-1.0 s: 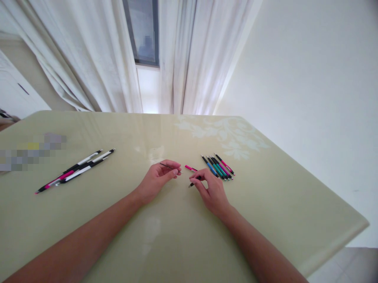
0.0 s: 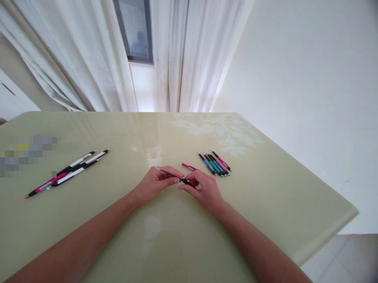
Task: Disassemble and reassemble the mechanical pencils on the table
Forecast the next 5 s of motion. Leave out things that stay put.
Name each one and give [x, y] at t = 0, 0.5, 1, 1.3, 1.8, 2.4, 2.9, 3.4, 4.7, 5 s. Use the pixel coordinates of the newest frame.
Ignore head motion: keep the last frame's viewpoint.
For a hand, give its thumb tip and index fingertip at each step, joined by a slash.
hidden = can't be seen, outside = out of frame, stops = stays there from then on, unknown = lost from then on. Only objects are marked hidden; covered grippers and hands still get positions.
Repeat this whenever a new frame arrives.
pink mechanical pencil barrel: [189, 167] [189, 168] [192, 165] [197, 162] [190, 171] [187, 172] [187, 171] [184, 177] [192, 169] [192, 168]
black pencil grip with metal tip: [187, 182] [183, 188] [176, 187] [173, 186] [166, 180] [167, 176] [171, 174] [168, 178] [177, 170] [177, 169]
thin dark pencil lead tube: [171, 175] [173, 173] [180, 172] [180, 175] [175, 177] hidden hidden hidden hidden hidden
left hand: [181, 181]/[183, 178] [181, 179]/[184, 180] [181, 178]/[183, 177] [182, 179]/[179, 180] [180, 177]/[180, 179] [177, 175]/[177, 173] [177, 177]/[180, 172] [178, 178]/[177, 174] [172, 167]/[174, 175] [172, 167]/[174, 174]
right hand: [179, 188]/[186, 182] [192, 172]/[192, 170] [198, 167]/[195, 167] [204, 164]/[199, 163] [200, 169]/[192, 168] [199, 171]/[191, 169] [195, 173]/[190, 172] [191, 177]/[186, 176] [202, 164]/[196, 166] [202, 164]/[196, 166]

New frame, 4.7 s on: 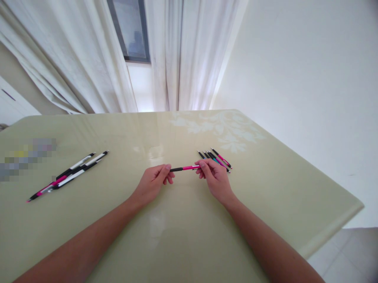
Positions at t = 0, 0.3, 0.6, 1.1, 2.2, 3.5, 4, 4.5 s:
pink mechanical pencil barrel: [191, 167] [191, 167] [192, 166] [192, 167] [204, 164] [228, 155] stops
black pencil grip with metal tip: [177, 169] [177, 168] [178, 168] [179, 168] [188, 170] hidden [234, 166] [234, 166]
white and black mechanical pencil: [93, 160] [93, 160] [93, 160] [93, 160] [93, 160] [97, 158] [180, 177] [182, 177]
left hand: [172, 166]/[174, 174] [171, 166]/[174, 173] [173, 167]/[175, 173] [174, 168]/[176, 175] [179, 175]/[180, 173] [101, 155]/[98, 156] [176, 177]/[177, 176] [172, 174]/[175, 175]
right hand: [201, 162]/[196, 164] [201, 161]/[196, 164] [202, 161]/[197, 163] [202, 162]/[197, 164] [202, 164]/[199, 163] [225, 150]/[223, 150] [185, 178]/[184, 180] [185, 176]/[186, 182]

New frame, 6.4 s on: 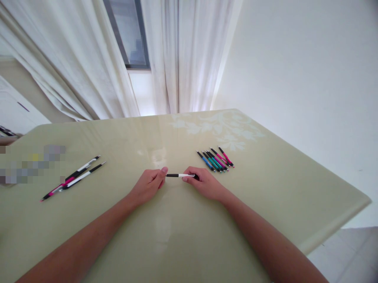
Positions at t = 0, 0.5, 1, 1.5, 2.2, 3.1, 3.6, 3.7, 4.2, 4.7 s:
left hand: [166, 168]/[158, 188] [169, 170]/[167, 170] [167, 169]/[167, 170] [170, 175]/[173, 176] [173, 178]/[172, 182] [175, 179]/[173, 181] [174, 179]/[174, 180] [175, 180]/[174, 181] [170, 177]/[174, 169] [169, 171]/[169, 168]

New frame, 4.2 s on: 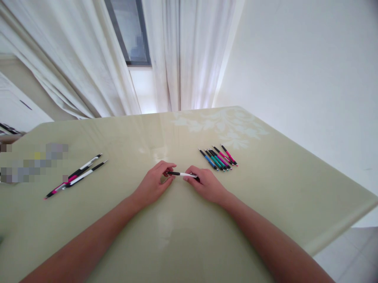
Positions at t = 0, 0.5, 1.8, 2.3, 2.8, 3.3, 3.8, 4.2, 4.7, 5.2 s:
white and black mechanical pencil: [182, 175] [185, 171] [187, 177] [188, 174] [188, 174] [188, 174] [188, 175] [185, 180] stops
left hand: [173, 176]/[177, 168] [171, 170]/[171, 167] [174, 173]/[173, 177] [173, 174]/[174, 170] [174, 173]/[174, 166] [173, 170]/[173, 176] [173, 172]/[174, 175] [177, 181]/[181, 180] [178, 181]/[177, 185] [178, 181]/[176, 183]
right hand: [185, 177]/[186, 179] [187, 173]/[188, 177] [185, 178]/[189, 182] [186, 176]/[188, 180] [186, 175]/[189, 180] [186, 176]/[189, 180] [185, 177]/[188, 181] [183, 183]/[185, 186] [180, 187]/[185, 187] [183, 184]/[184, 184]

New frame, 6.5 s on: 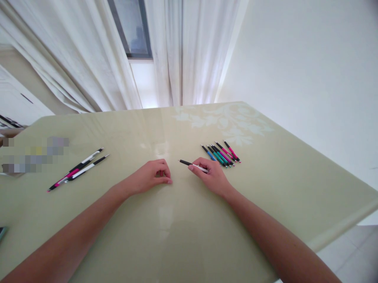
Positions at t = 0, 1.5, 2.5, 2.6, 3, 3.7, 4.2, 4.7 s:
white and black mechanical pencil: [194, 166] [193, 172] [193, 173] [192, 172] [192, 171] [192, 172] [191, 173] [187, 178]
left hand: [175, 180]/[169, 181] [178, 169]/[176, 169] [177, 167]/[174, 173] [177, 167]/[175, 171] [177, 165]/[174, 170] [178, 168]/[176, 171] [176, 168]/[176, 171] [176, 176]/[181, 174]
right hand: [189, 166]/[192, 172] [191, 175]/[189, 174] [191, 176]/[189, 175] [191, 176]/[189, 175] [191, 175]/[189, 174] [191, 176]/[189, 176] [189, 175]/[187, 175] [185, 181]/[185, 188]

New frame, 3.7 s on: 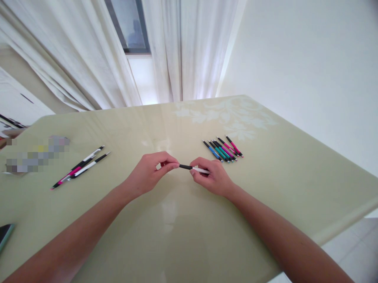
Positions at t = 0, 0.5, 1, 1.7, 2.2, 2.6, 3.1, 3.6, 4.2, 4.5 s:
left hand: [179, 164]/[177, 167] [178, 164]/[177, 167] [178, 172]/[183, 170] [184, 174]/[186, 167] [175, 163]/[172, 168] [175, 164]/[172, 165] [180, 177]/[185, 176] [184, 176]/[185, 171] [183, 174]/[181, 173] [184, 175]/[181, 174]
right hand: [193, 171]/[191, 172] [191, 171]/[189, 171] [187, 177]/[187, 184] [189, 175]/[192, 181] [189, 175]/[191, 181] [189, 174]/[192, 181] [188, 178]/[187, 189] [189, 177]/[193, 181] stops

